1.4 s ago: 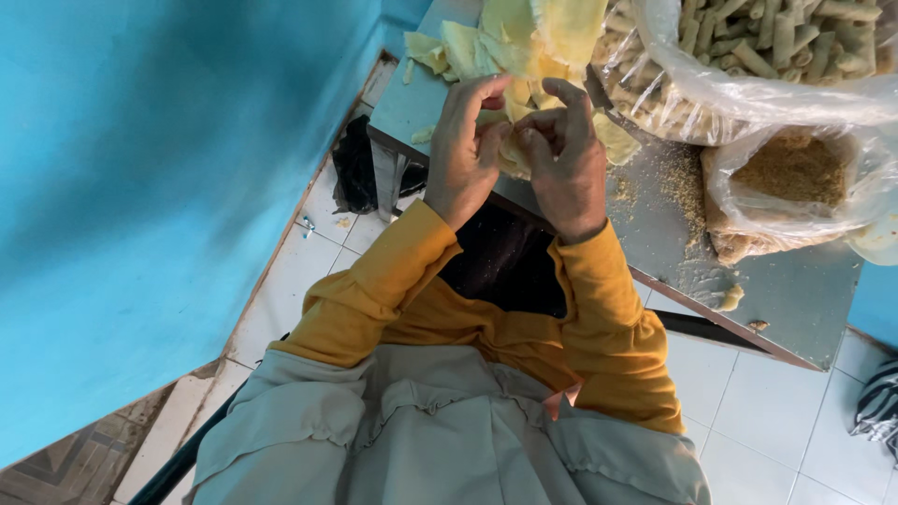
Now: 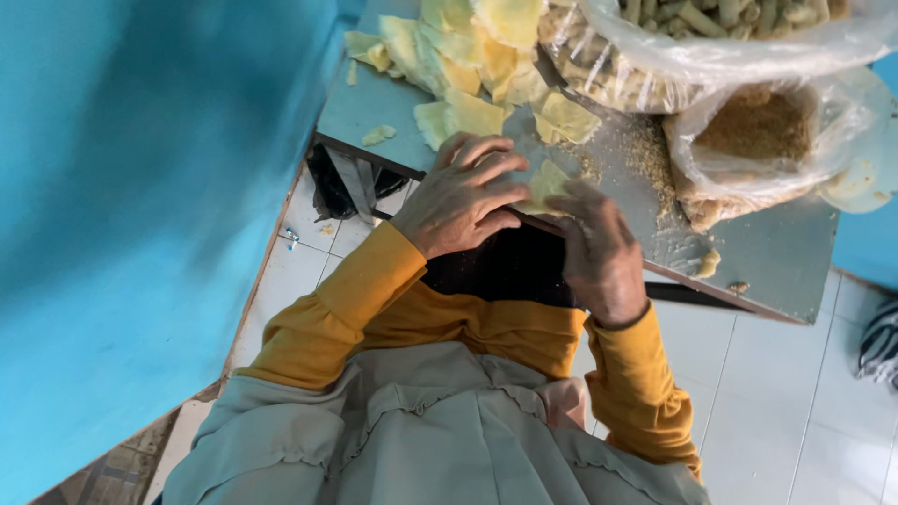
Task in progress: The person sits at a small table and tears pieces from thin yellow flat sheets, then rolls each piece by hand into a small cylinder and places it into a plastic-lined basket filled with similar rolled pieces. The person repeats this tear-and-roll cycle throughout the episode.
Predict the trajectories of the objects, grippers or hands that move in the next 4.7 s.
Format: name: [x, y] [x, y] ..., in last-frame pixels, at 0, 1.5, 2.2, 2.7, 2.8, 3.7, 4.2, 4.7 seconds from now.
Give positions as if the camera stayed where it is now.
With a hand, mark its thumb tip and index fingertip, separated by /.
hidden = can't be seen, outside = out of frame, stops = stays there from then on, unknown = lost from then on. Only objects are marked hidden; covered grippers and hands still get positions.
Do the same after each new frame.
right hand: [577, 220]/[566, 199] [599, 205]/[566, 158] [603, 204]/[554, 165] [755, 144]/[732, 130] [729, 142]/[728, 124] [695, 144]/[707, 122] [574, 205]/[564, 201] [591, 196]/[594, 171]

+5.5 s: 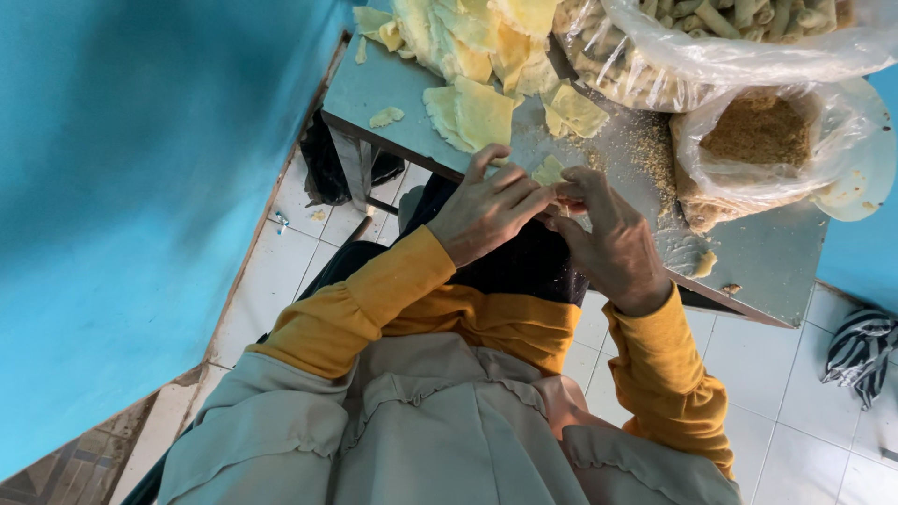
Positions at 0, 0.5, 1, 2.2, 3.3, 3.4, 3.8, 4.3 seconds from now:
thin yellow pastry wrapper: [549, 182] [552, 166] [551, 169] [554, 169] [552, 156] stops
left hand: [535, 206]/[544, 192] [543, 200]/[547, 186] [539, 175]/[539, 171] [534, 193]/[539, 171] [536, 137]/[523, 68] [514, 111]/[505, 49] [503, 107]/[504, 74] [509, 104]/[508, 86]
right hand: [556, 213]/[569, 179] [563, 172]/[565, 141] [555, 173]/[560, 151] [562, 180]/[571, 144] [600, 154]/[583, 107] [596, 148]/[581, 105] [568, 148]/[564, 108] [596, 145]/[580, 108]

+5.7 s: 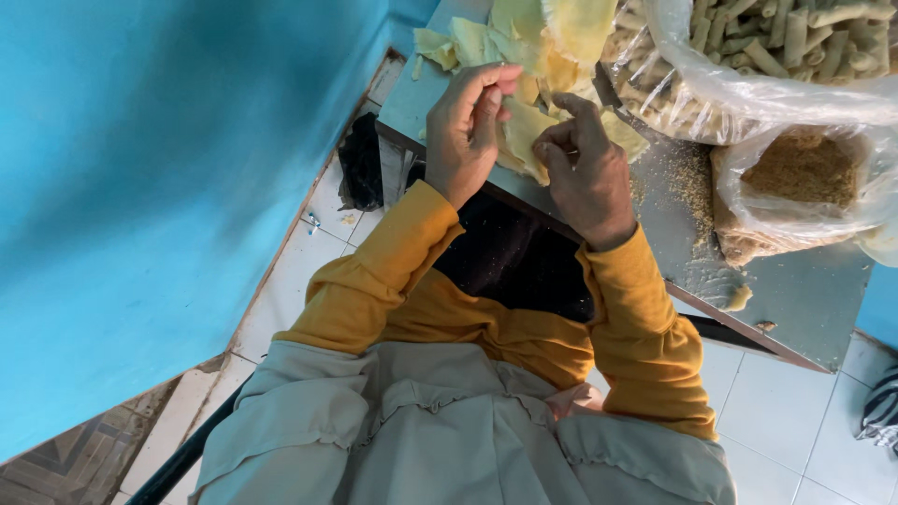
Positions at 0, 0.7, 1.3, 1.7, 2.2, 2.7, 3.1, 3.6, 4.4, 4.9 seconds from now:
thin yellow pastry wrapper: [525, 137] [574, 149] [580, 199] [599, 208] [592, 190] [594, 210] [594, 208] stops
thin yellow pastry wrapper: hidden hidden hidden [583, 193] [531, 102] [519, 102] stops
left hand: [496, 89]/[516, 70] [573, 153]/[567, 136] [563, 187]/[562, 182] [553, 202]/[558, 196] [532, 171]/[543, 135] [541, 254]/[544, 231] [539, 250]/[554, 224] [545, 246]/[567, 233] [551, 247]/[570, 232] [555, 214]/[548, 204]
right hand: [541, 147]/[553, 97] [584, 165]/[618, 124] [580, 218]/[601, 190] [588, 230]/[619, 207] [595, 225]/[600, 214] [754, 365]/[743, 328] [722, 385]/[710, 325] [627, 244]/[612, 215] [619, 233]/[592, 190] [741, 211]/[712, 201]

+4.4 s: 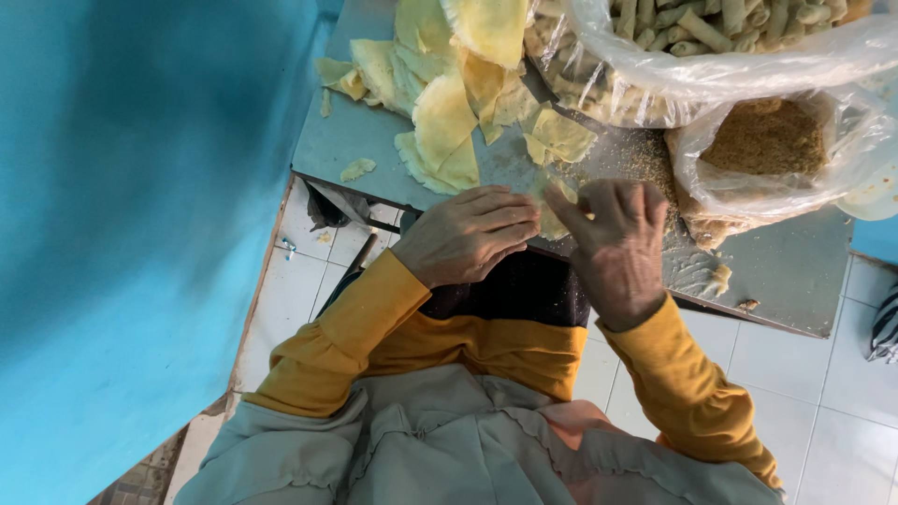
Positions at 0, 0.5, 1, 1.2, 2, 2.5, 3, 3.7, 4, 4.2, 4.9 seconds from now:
thin yellow pastry wrapper: [554, 209] [555, 205] [555, 205] [555, 205] [557, 201] [561, 202] [555, 196] [546, 179] [551, 182] stops
left hand: [519, 248]/[535, 230] [516, 216]/[506, 207] [526, 217]/[512, 197] [529, 223]/[515, 201] [521, 203]/[514, 200] [517, 219]/[538, 201] [536, 228]/[554, 206] [534, 216]/[543, 197] [534, 208]/[540, 191] [540, 189]/[535, 183] [536, 184]/[537, 177]
right hand: [587, 222]/[551, 183] [711, 180]/[679, 174] [682, 125]/[719, 96] [727, 122]/[761, 104] [599, 209]/[582, 192] [608, 197]/[603, 167] [588, 206]/[582, 170] [558, 184]/[553, 149] [561, 196]/[564, 166] [562, 182]/[556, 134] [568, 174]/[560, 124]

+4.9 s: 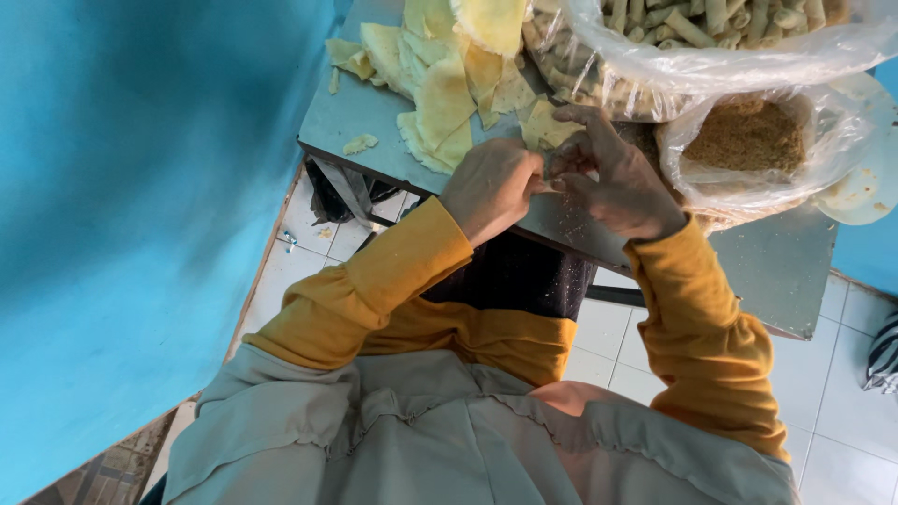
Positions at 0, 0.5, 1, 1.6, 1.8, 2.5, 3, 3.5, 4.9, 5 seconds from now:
thin yellow pastry wrapper: [547, 182] [548, 186] [542, 208] [538, 211] [541, 185] hidden hidden hidden hidden hidden
thin yellow pastry wrapper: [443, 102] [443, 102] [443, 102] [443, 102] [443, 102] [450, 110] [522, 165] [536, 197] [554, 212] [576, 194]
thin yellow pastry wrapper: hidden hidden hidden hidden hidden hidden hidden hidden [514, 195] [497, 160]
left hand: [534, 182]/[535, 175] [522, 197]/[529, 180] [515, 220]/[526, 204] [518, 225]/[507, 198] [510, 167]/[499, 112] [418, 115]/[434, 73] [517, 160]/[517, 150] [539, 188]/[541, 173] [505, 168]/[507, 178] [478, 137]/[482, 142]
right hand: [565, 174]/[559, 124] [562, 185]/[554, 142] [561, 215]/[555, 167] [563, 242]/[552, 178] [581, 208]/[577, 132] [474, 132]/[497, 64] [552, 167]/[573, 108] [563, 201]/[594, 153] [589, 200]/[606, 158] [609, 187]/[623, 148]

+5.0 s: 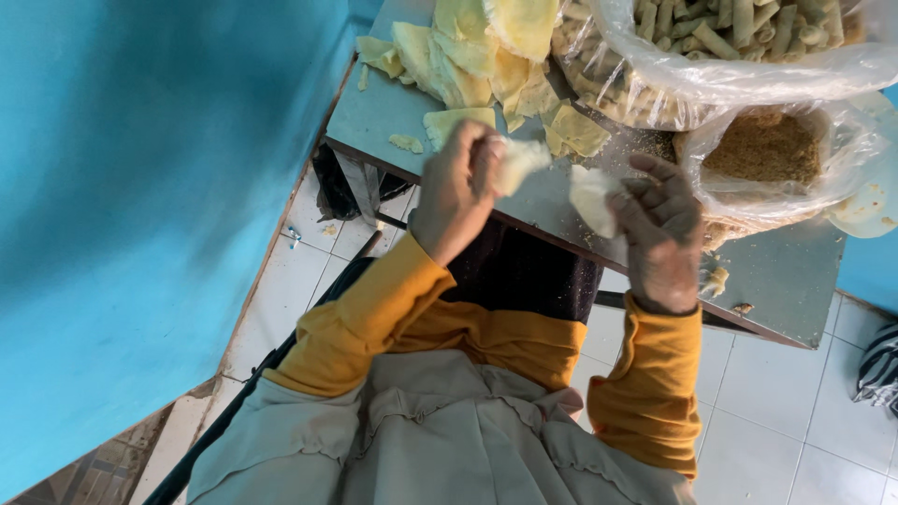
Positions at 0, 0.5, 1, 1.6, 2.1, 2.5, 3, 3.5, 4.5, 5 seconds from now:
thin yellow pastry wrapper: [593, 199] [552, 197] [554, 203] [559, 202] [559, 207] [558, 206] [559, 203] [560, 203] [553, 197] [564, 200]
thin yellow pastry wrapper: [518, 163] [469, 106] stops
left hand: [495, 139]/[497, 145] [520, 209]/[523, 182] [515, 235]/[524, 213] [519, 232]/[533, 215] [525, 234]/[537, 221] [523, 232]/[535, 219] [521, 231]/[532, 217] [523, 231]/[530, 217] [519, 204]/[510, 200] [538, 212]/[537, 201]
right hand: [622, 194]/[637, 155] [578, 225]/[571, 210] [745, 337]/[721, 301] [698, 288]/[670, 273] [574, 219]/[566, 173] [592, 220]/[552, 187] [636, 221]/[595, 212] [706, 123]/[738, 117] [580, 220]/[573, 206] [596, 210]/[605, 178]

